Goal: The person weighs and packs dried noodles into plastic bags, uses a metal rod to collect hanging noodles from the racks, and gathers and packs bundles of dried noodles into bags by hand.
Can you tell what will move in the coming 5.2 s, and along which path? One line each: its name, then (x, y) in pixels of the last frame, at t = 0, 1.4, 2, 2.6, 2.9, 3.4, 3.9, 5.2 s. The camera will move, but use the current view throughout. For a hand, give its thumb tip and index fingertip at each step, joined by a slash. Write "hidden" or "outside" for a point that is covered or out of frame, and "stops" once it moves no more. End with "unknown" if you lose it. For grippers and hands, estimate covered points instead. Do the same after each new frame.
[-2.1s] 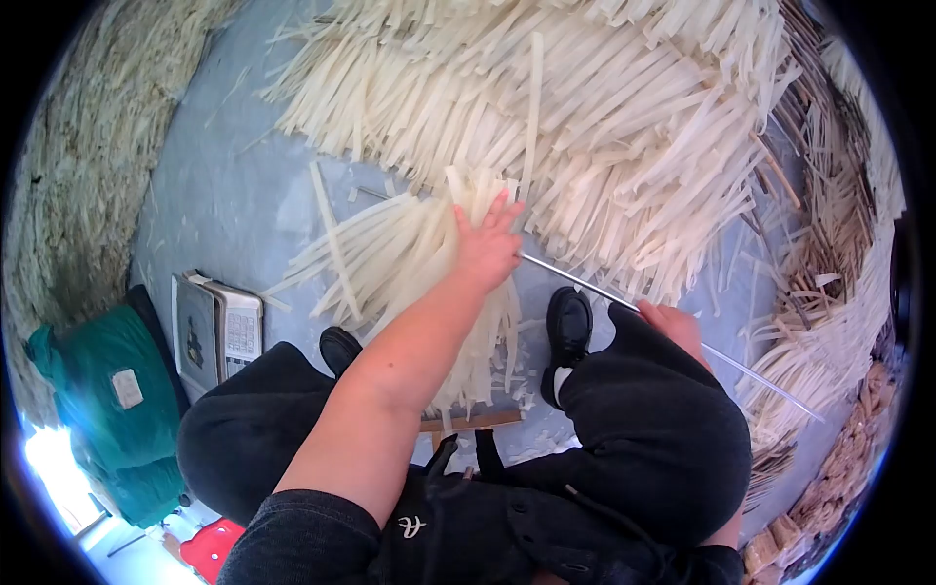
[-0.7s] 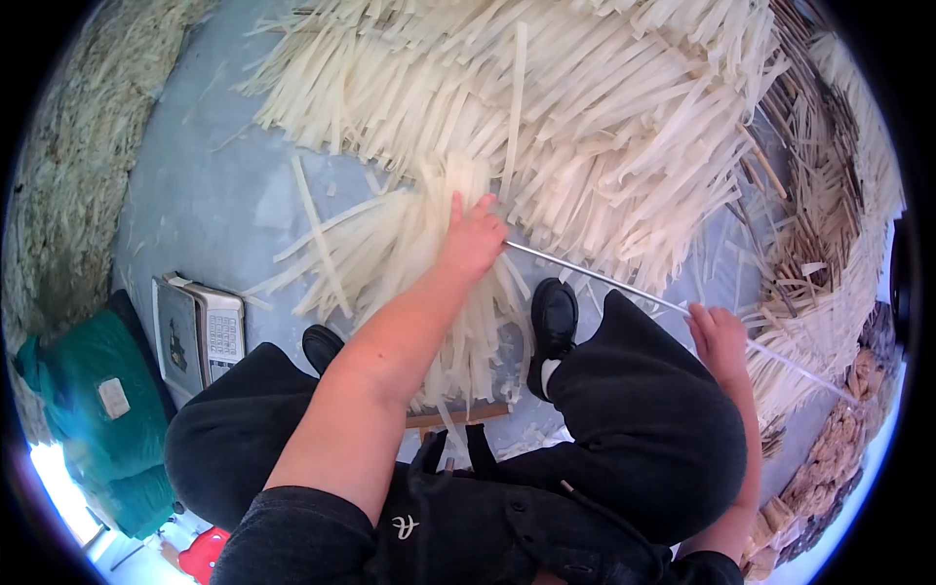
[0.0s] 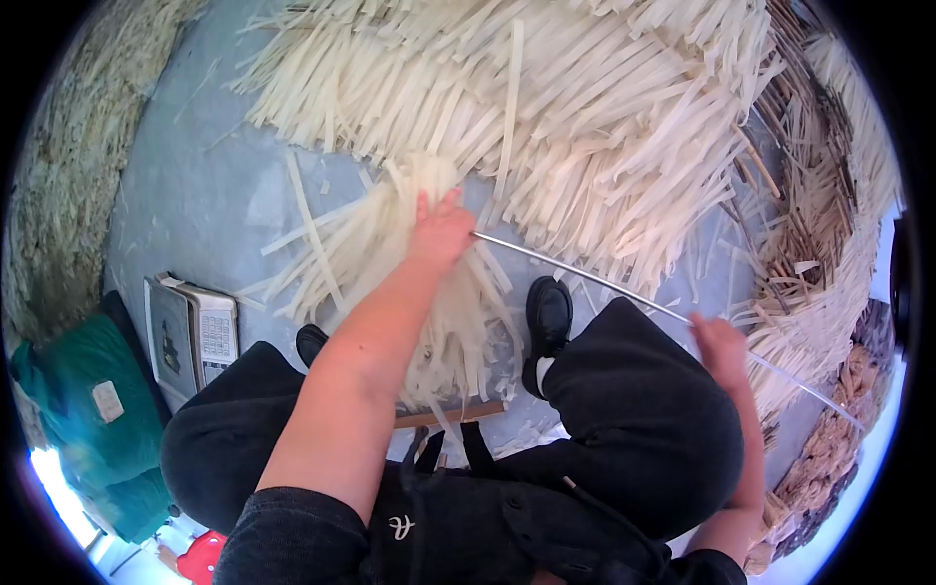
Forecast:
long metal rod: (658, 307) (741, 359) (768, 570) (665, 526) hidden hidden hidden hidden
bundle of dried flat noodles: (402, 263) (493, 501) stops
pile of wooden and metal rods: hidden (681, 536) (681, 536) (681, 536) (666, 539) (665, 540) (664, 550) (663, 555)
left hand: (478, 240)/(473, 229) (350, 259)/(341, 219) (723, 564)/(727, 549) (751, 567)/(762, 543) (741, 559)/(763, 513) unknown
right hand: (696, 334)/(695, 319) (750, 425)/(760, 415) (762, 558)/(770, 538) (618, 525)/(621, 525) (603, 523)/(611, 530) (542, 496)/(545, 504) (590, 514)/(598, 518) (588, 534)/(609, 548)

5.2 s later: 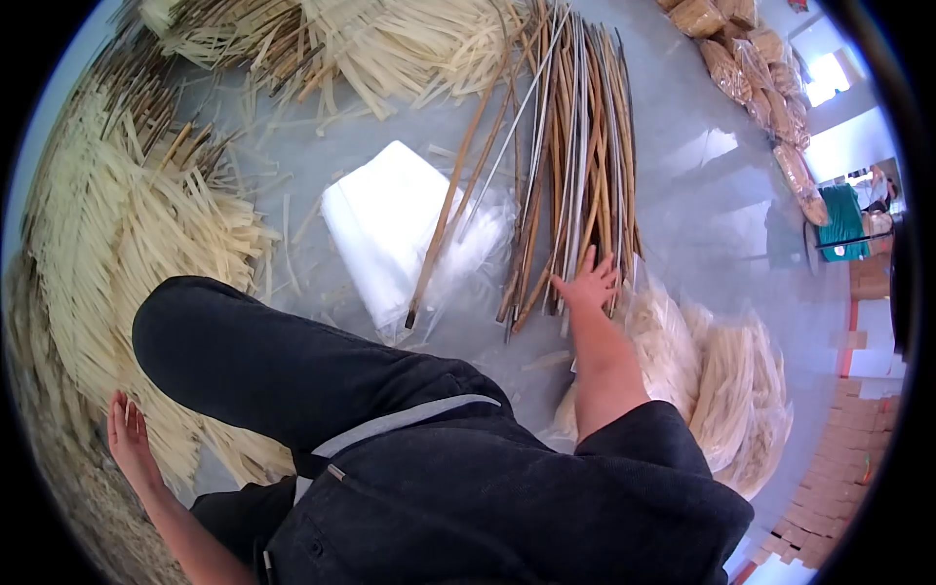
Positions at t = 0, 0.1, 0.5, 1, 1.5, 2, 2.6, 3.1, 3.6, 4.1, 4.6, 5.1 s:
bundle of dried flat noodles: (246, 450) (246, 450) (246, 450) (246, 450) (246, 450) (246, 450) (246, 450) (208, 437) (226, 427) (219, 434) (216, 439) (216, 443)
pile of wooden and metal rods: (578, 168) (575, 166) (555, 161) (476, 164) stops
pair of wooden sticks: (462, 178) (462, 178) (462, 178) (445, 178) (476, 156) hidden hidden hidden hidden hidden hidden hidden
left hand: (113, 409)/(113, 392) (115, 412)/(115, 396) (123, 434)/(124, 421) (143, 451)/(144, 440) (158, 459)/(160, 451) (164, 495)/(164, 487) (218, 451)/(214, 462) (226, 430)/(229, 442) (243, 429)/(254, 434) (231, 431)/(245, 436) (232, 430)/(240, 432) (231, 428)/(236, 433)
right hand: (555, 282)/(594, 245) (541, 277)/(580, 242) (498, 326)/(501, 303) (409, 338)/(398, 325) (451, 289)/(450, 275) (247, 240)/(258, 237) (208, 395)/(218, 353) (225, 411)/(243, 382) (244, 397)/(250, 371) (208, 382)/(211, 369) (198, 403)/(198, 387) (204, 427)/(199, 416)

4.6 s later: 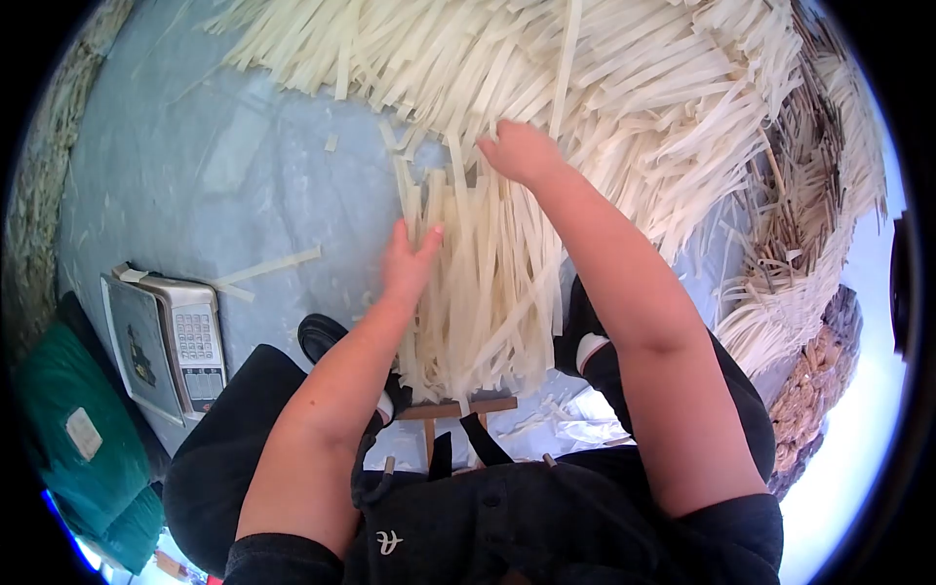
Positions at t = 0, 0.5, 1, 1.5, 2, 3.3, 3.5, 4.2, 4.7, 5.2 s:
bundle of dried flat noodles: (480, 278) (475, 285) (449, 289) (449, 289) (480, 285) (495, 368) stops
clear plastic bag: hidden hidden hidden hidden hidden (596, 444) (583, 429) (712, 547) hidden outside
few loose noodle strips: (271, 266) (271, 266) (271, 266) (303, 204) hidden hidden hidden hidden hidden hidden
left hand: (437, 230)/(418, 225) (447, 234)/(419, 222) (297, 237)/(270, 248) (302, 208)/(301, 213) (437, 277)/(426, 280) (618, 336)/(610, 275) (579, 351)/(571, 300) (725, 500)/(731, 445) unknown
right hand: (480, 151)/(498, 141) (432, 163)/(442, 138) (420, 188)/(424, 162) (523, 182)/(527, 167) (521, 247)/(547, 224) (633, 416)/(626, 418) (576, 421)/(570, 427) (721, 531)/(717, 527) unknown

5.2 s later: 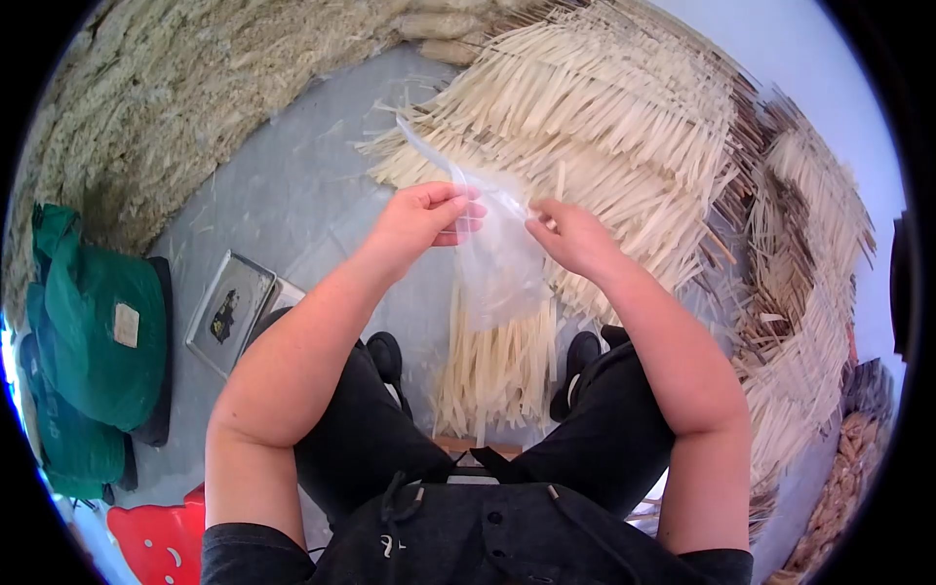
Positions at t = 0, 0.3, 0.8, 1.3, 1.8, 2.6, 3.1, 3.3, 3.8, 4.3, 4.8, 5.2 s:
clear plastic bag: (490, 241) (500, 265) (489, 276) (495, 269) (495, 275) (505, 283) (495, 271) (457, 256) (453, 258) (438, 260) (471, 247) (473, 245)
left hand: (467, 196)/(477, 196) (499, 230)/(496, 237) (511, 252)/(498, 257) (512, 263)/(485, 261) (514, 267)/(494, 265) (507, 244)/(501, 260) (484, 225)/(482, 211) (446, 184)/(460, 171) (435, 181)/(450, 167) (411, 172)/(425, 159) (453, 235)/(453, 226) (464, 240)/(460, 248)
right hand: (532, 219)/(540, 219) (505, 217)/(506, 215) (504, 233)/(507, 245) (511, 247)/(514, 251) (513, 245)/(507, 250) (516, 230)/(514, 244) (500, 258)/(502, 257) (500, 263)/(508, 266) (518, 241)/(528, 253) (530, 239)/(544, 239) (582, 171)/(584, 170) (479, 281)/(476, 264)

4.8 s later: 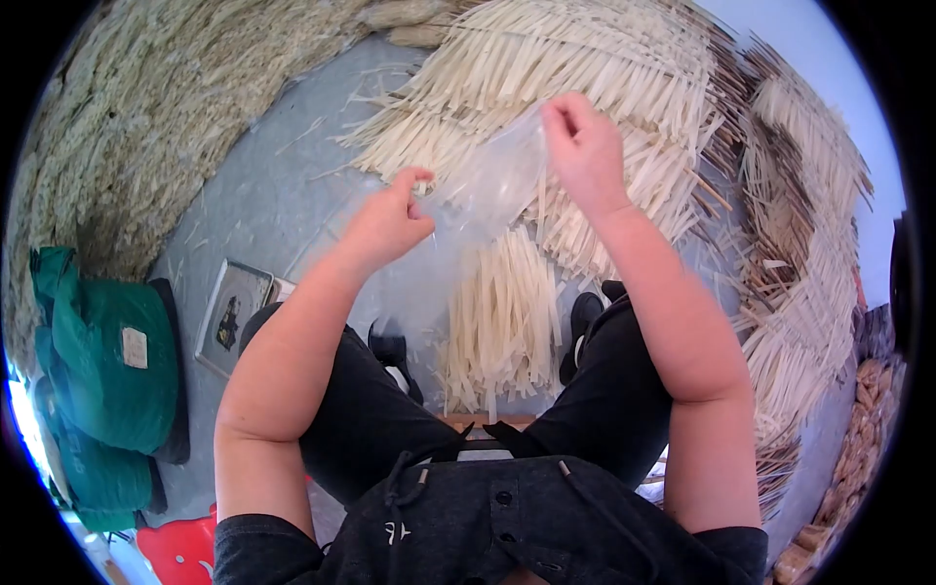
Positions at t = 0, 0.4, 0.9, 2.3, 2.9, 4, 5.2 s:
clear plastic bag: (446, 212) (449, 209) (425, 229) (358, 213) (328, 250) (352, 262) (352, 262)
left hand: (428, 203)/(428, 196) (440, 207)/(438, 216) (397, 197)/(404, 203) (295, 152)/(303, 136) (375, 259)/(369, 253) (415, 265)/(423, 263) (440, 248)/(447, 243)
right hand: (544, 120)/(547, 120) (456, 243)/(451, 226) (479, 258)/(478, 251) (378, 201)/(362, 171) (459, 258)/(451, 254) (493, 236)/(496, 237) (555, 294)/(559, 291)

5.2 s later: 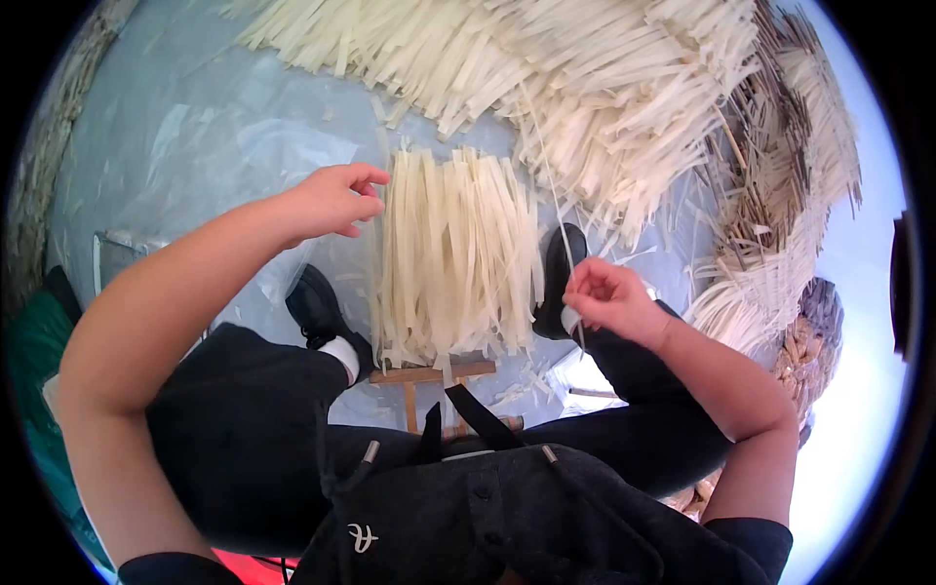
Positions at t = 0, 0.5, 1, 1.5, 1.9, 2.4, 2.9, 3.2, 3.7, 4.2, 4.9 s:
bundle of dried flat noodles: (456, 256) (454, 255) (428, 230) (451, 207) (437, 214) (445, 212) (449, 212) (451, 210) (459, 202) (495, 194) (566, 182)
single noodle strip: (556, 212) (466, 248) hidden hidden hidden hidden hidden hidden hidden hidden hidden
left hand: (377, 206)/(386, 184) (396, 198)/(355, 205) (408, 173)/(416, 181) (421, 164)/(417, 182) (422, 161)/(432, 190) (426, 156)/(425, 190) (430, 160)/(422, 188) (435, 162)/(426, 194) (453, 156)/(433, 189) (438, 205)/(411, 211) (313, 236)/(310, 214)
right hand: (567, 298)/(573, 293) (524, 251)/(548, 239) (422, 206)/(449, 181) (444, 186)/(473, 152) (419, 236)/(460, 159) (412, 228)/(457, 158) (423, 210)/(461, 154) (428, 200)/(461, 153) (442, 196)/(464, 146) (508, 201)/(509, 148) (583, 182)/(565, 150)

